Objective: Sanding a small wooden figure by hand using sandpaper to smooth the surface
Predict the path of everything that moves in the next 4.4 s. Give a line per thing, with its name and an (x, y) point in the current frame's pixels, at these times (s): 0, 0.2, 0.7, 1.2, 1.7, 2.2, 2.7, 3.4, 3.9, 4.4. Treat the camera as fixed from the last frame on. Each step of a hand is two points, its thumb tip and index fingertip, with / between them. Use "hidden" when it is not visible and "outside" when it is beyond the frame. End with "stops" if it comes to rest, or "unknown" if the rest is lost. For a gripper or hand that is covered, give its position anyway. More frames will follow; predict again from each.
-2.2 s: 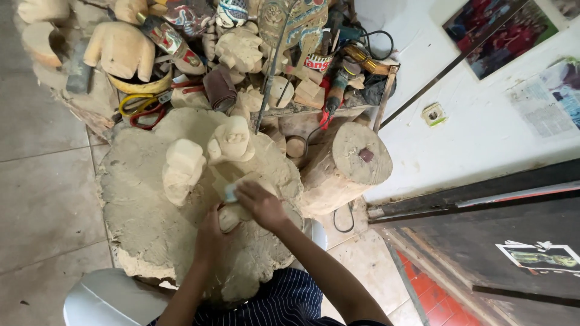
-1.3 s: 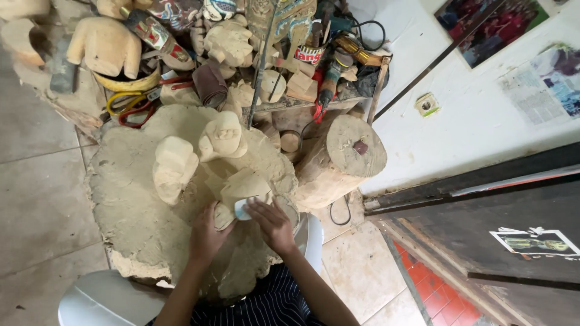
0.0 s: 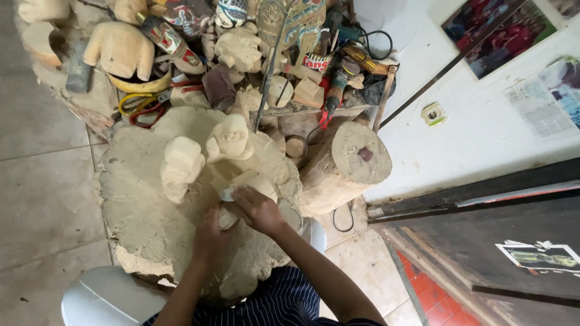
small piece of sandpaper: (229, 194) (225, 201) (230, 205) (234, 210) (239, 215) hidden hidden hidden hidden hidden
right hand: (234, 203)/(234, 198) (222, 204)/(226, 198) (224, 193)/(225, 195) (233, 195)/(225, 185) (238, 216)/(231, 204) (249, 213)/(244, 200) (242, 185)/(239, 176) (221, 200)/(217, 193) (243, 177)/(243, 172) (245, 193)/(235, 187)

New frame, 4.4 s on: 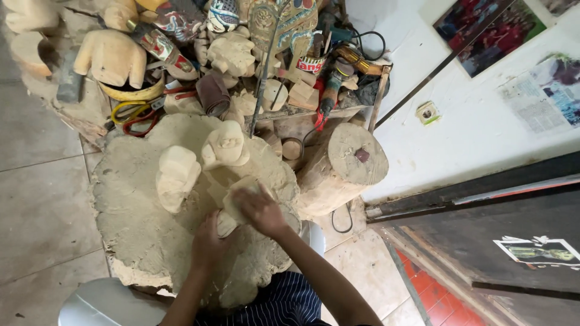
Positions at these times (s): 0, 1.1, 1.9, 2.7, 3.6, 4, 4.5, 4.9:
right hand: (242, 201)/(231, 195) (244, 224)/(236, 216) (244, 188)/(240, 182) (232, 200)/(227, 194) (246, 210)/(237, 205) (249, 191)/(244, 181) (243, 179)/(241, 172) (241, 213)/(227, 192)

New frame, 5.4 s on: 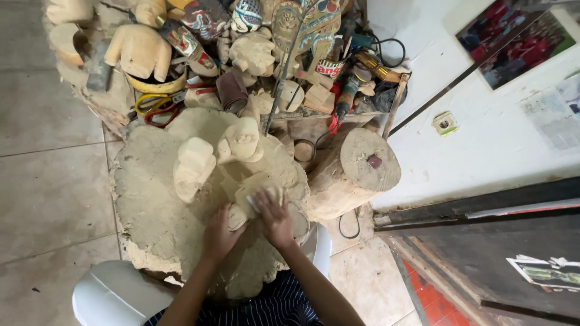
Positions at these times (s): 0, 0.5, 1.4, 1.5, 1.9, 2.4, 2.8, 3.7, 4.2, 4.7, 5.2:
small piece of sandpaper: (254, 204) hidden hidden hidden hidden (258, 203) (255, 220) hidden hidden (252, 213) (257, 212)
right hand: (260, 207)/(252, 195) (254, 210)/(249, 196) (239, 189)/(238, 183) (239, 187)/(239, 181) (252, 188)/(250, 177) (257, 211)/(252, 199) (262, 219)/(258, 203) (250, 175)/(252, 171) (247, 193)/(244, 185) (253, 216)/(251, 200) (266, 211)/(258, 197)

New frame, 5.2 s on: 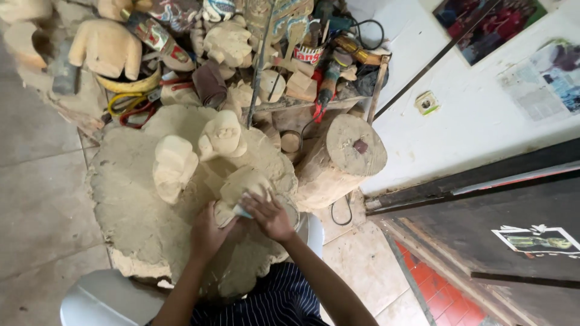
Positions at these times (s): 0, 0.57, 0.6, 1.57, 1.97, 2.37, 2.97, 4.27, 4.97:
small carved wooden figure: (239, 192) (234, 202) (235, 198) (236, 195) (243, 198) (239, 193) (241, 195) (247, 208) (236, 199)
small piece of sandpaper: (243, 210) hidden hidden (251, 201) (286, 195) (270, 199) (268, 201) (277, 202) (254, 197)
left hand: (236, 223)/(217, 203) (236, 220)/(216, 205) (236, 220)/(216, 204) (235, 221)/(214, 205) (234, 221)/(221, 202) (224, 210)/(233, 205) (230, 230)/(237, 217) (242, 232)/(232, 214) (244, 233)/(236, 215)
right hand: (252, 208)/(242, 195) (231, 191)/(227, 185) (235, 182)/(233, 177) (260, 204)/(252, 192) (286, 202)/(280, 209) (267, 207)/(266, 210) (266, 209)/(267, 196) (280, 208)/(282, 190) (254, 206)/(251, 191)

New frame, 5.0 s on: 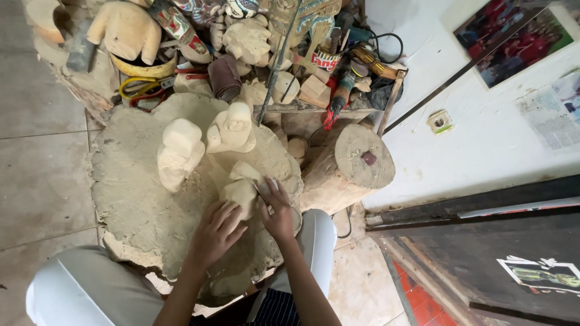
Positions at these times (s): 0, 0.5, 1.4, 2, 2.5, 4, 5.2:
small carved wooden figure: (242, 191) (238, 200) (239, 201) (242, 199) (249, 186) (255, 188) (255, 189)
small piece of sandpaper: (261, 190) (255, 188) (255, 177) (259, 175) (261, 178) (270, 207) (265, 202)
left hand: (246, 227)/(240, 207) (243, 225)/(226, 191) (242, 228)/(229, 194) (242, 227)/(228, 193) (251, 193)/(237, 175) (244, 185)/(232, 182) (243, 185)/(230, 183)
right hand: (260, 200)/(259, 184) (250, 190)/(250, 171) (255, 176)/(255, 158) (259, 184)/(259, 163) (260, 186)/(261, 165) (259, 215)/(258, 199) (263, 206)/(259, 196)

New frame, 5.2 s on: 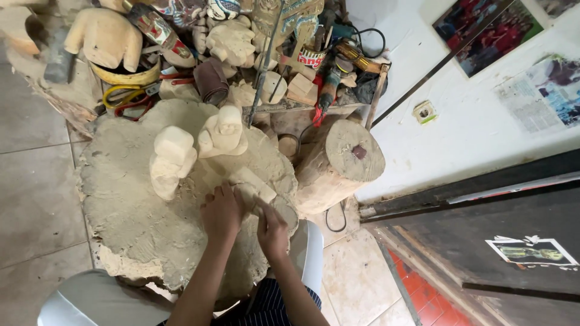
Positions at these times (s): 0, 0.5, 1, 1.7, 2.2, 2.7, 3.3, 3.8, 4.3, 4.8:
small piece of sandpaper: (260, 203) (279, 182) (263, 189) (272, 190) (266, 186) (265, 188) (274, 194) (264, 192) (275, 192) (278, 191)
left hand: (237, 187)/(223, 186) (236, 187)/(223, 184) (249, 188)/(223, 182) (243, 187)/(223, 182) stops
right hand: (258, 207)/(254, 197) (282, 180)/(279, 179) (268, 200)/(261, 188) (268, 200)/(260, 191) (276, 198)/(267, 189) (276, 203)/(267, 196) (276, 202)/(265, 193) (272, 202)/(262, 193) (275, 204)/(262, 196) (277, 203)/(265, 196)

